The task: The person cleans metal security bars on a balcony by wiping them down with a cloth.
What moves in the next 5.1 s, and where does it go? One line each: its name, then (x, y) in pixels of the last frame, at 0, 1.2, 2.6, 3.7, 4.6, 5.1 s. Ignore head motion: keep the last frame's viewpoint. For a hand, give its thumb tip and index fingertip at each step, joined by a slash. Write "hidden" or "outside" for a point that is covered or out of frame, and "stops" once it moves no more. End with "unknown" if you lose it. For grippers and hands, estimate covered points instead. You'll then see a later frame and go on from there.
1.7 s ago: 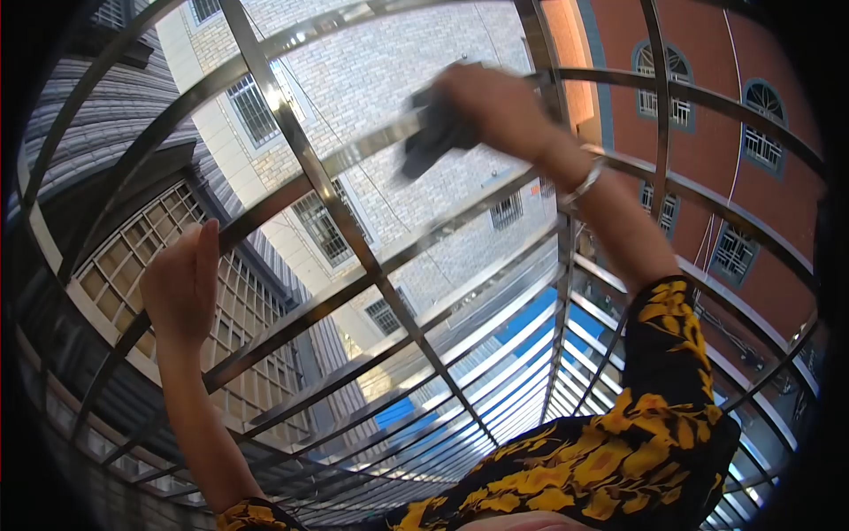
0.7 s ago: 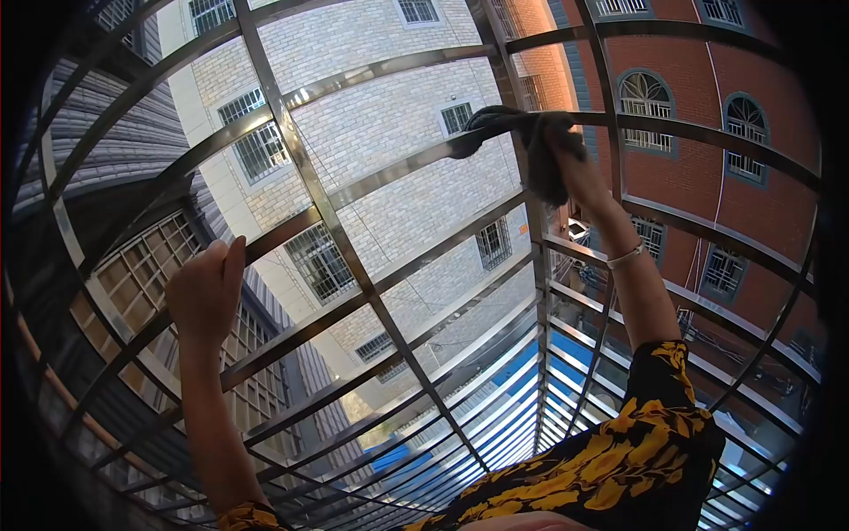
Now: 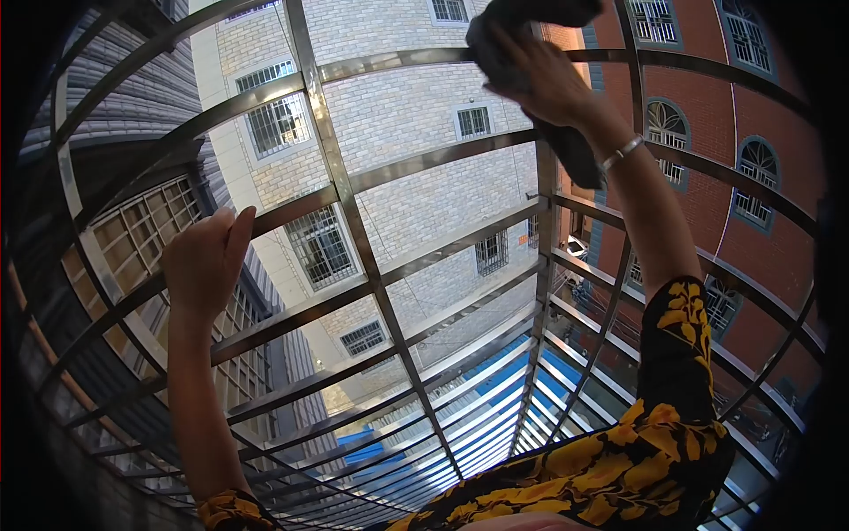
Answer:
dark gray cleaning cloth: (537, 86) (389, 129) (375, 132) (540, 105) (496, 31) (352, 57)
right hand: (491, 83)/(492, 23) (360, 81)/(353, 55) (349, 81)/(348, 47) (587, 97)/(554, 83) outside outside

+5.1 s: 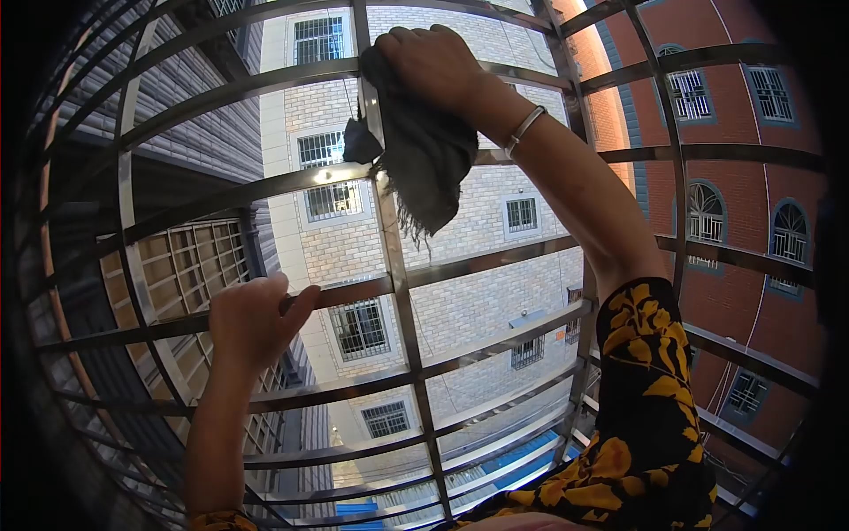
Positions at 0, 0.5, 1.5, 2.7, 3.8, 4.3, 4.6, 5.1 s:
dark gray cleaning cloth: (418, 149) (495, 119) (512, 115) (577, 151) (595, 190) (574, 224) (589, 259) (588, 236)
left hand: (314, 290)/(274, 311) (321, 292)/(276, 312) (314, 304)/(277, 310) (313, 295)/(280, 303) (290, 298)/(278, 269) (280, 290)/(279, 264) (283, 293)/(278, 266) (286, 297)/(279, 265)
right hand: (393, 69)/(392, 46) (471, 64)/(468, 57) (530, 82)/(529, 75) (567, 101)/(553, 88) (595, 130)/(588, 112) (537, 157)/(551, 134) (572, 187)/(572, 172) (561, 165)/(569, 150)

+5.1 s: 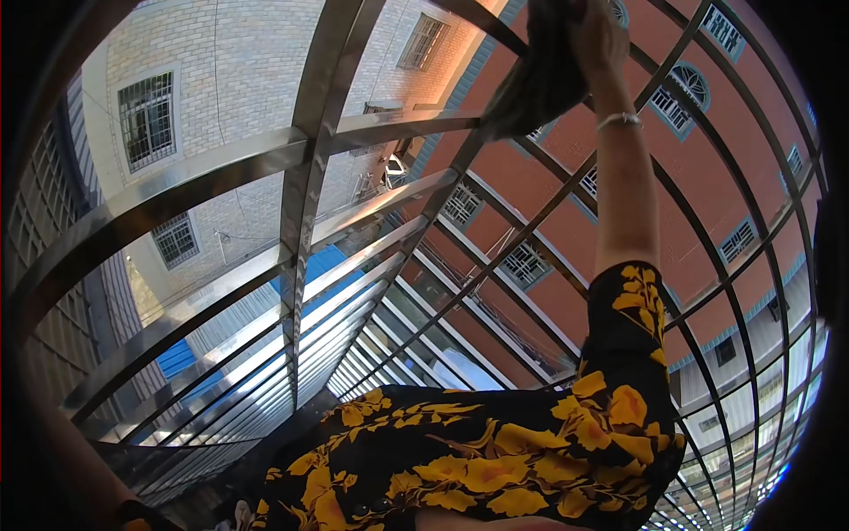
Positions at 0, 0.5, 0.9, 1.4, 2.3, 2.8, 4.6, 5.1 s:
dark gray cleaning cloth: (541, 73) (521, 138) (487, 147) (479, 140) (469, 173) (455, 180) hidden hidden
right hand: (563, 5)/(583, 4) (544, 91)/(558, 84) (510, 80)/(526, 69) (501, 94)/(513, 84) (496, 131)/(504, 126) (481, 141)/(483, 141) unknown

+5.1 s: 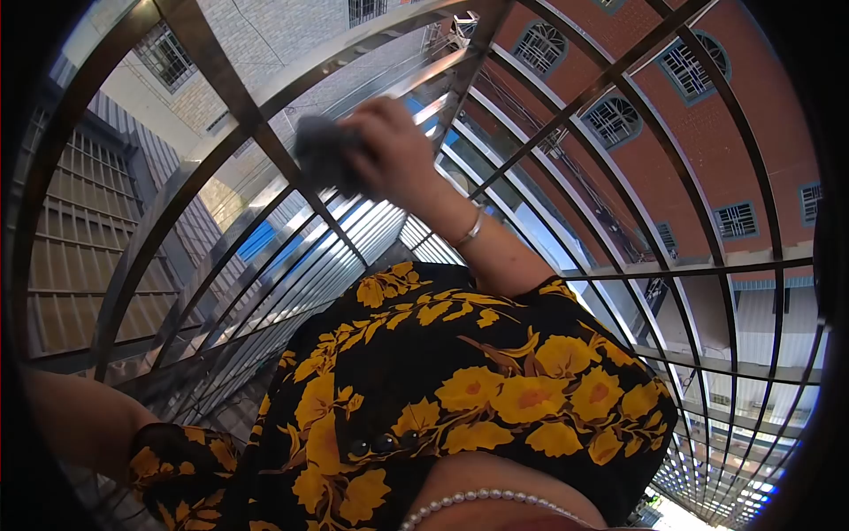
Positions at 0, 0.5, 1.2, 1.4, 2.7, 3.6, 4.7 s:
dark gray cleaning cloth: hidden (460, 110) (455, 113) (455, 117) (502, 55) outside hidden

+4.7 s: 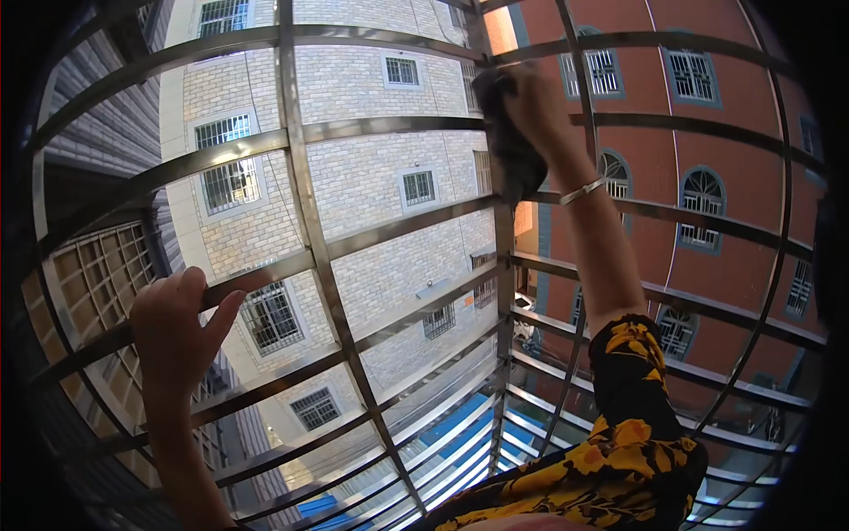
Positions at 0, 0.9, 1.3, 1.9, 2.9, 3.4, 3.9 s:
dark gray cleaning cloth: (509, 139) (499, 61) (518, 72) (495, 105) (451, 21) (463, 31) (344, 9)
left hand: (231, 292)/(196, 302) (238, 298)/(199, 296) (238, 296)/(199, 294) (245, 292)/(208, 304) (243, 301)/(203, 301) (240, 307)/(204, 299) (245, 310)/(203, 304)
right hand: (512, 87)/(506, 73) (473, 24)/(461, 26) (469, 29)/(465, 33) (457, 33)/(454, 27) outside (433, 10)/outside outside

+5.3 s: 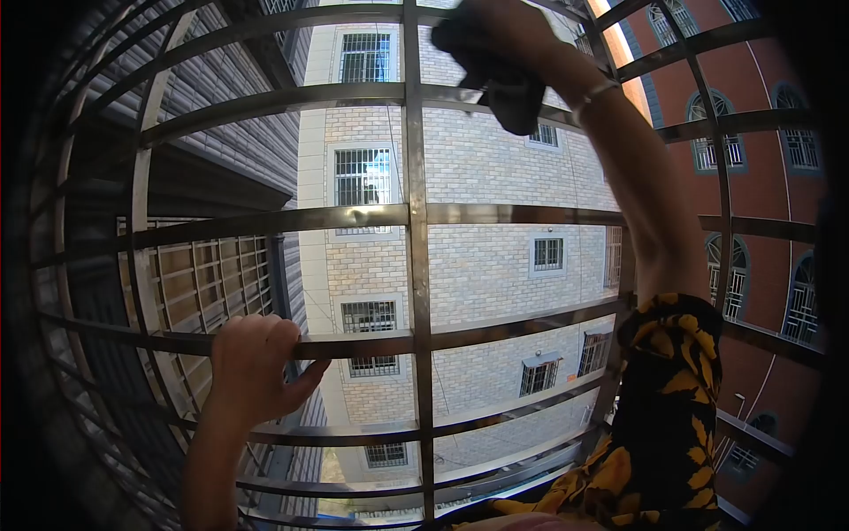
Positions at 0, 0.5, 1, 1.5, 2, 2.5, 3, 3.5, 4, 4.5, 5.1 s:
dark gray cleaning cloth: (494, 69) (451, 64) (541, 57) (581, 84) (564, 132) (517, 188) outside outside outside (162, 516) (48, 401)
left hand: (323, 358)/(289, 351) (322, 360)/(284, 356) (327, 364)/(291, 354) (314, 358)/(292, 348) (320, 356)/(292, 352) (330, 368)/(287, 355) (327, 373)/(292, 347) outside outside (172, 523)/(151, 498) unknown
right hand: (468, 35)/(474, 21) (422, 17)/(423, 7) (529, 50)/(540, 41) (574, 64)/(579, 52) (568, 123)/(556, 100) (487, 154)/(476, 125) outside outside outside outside (209, 505)/(197, 486)

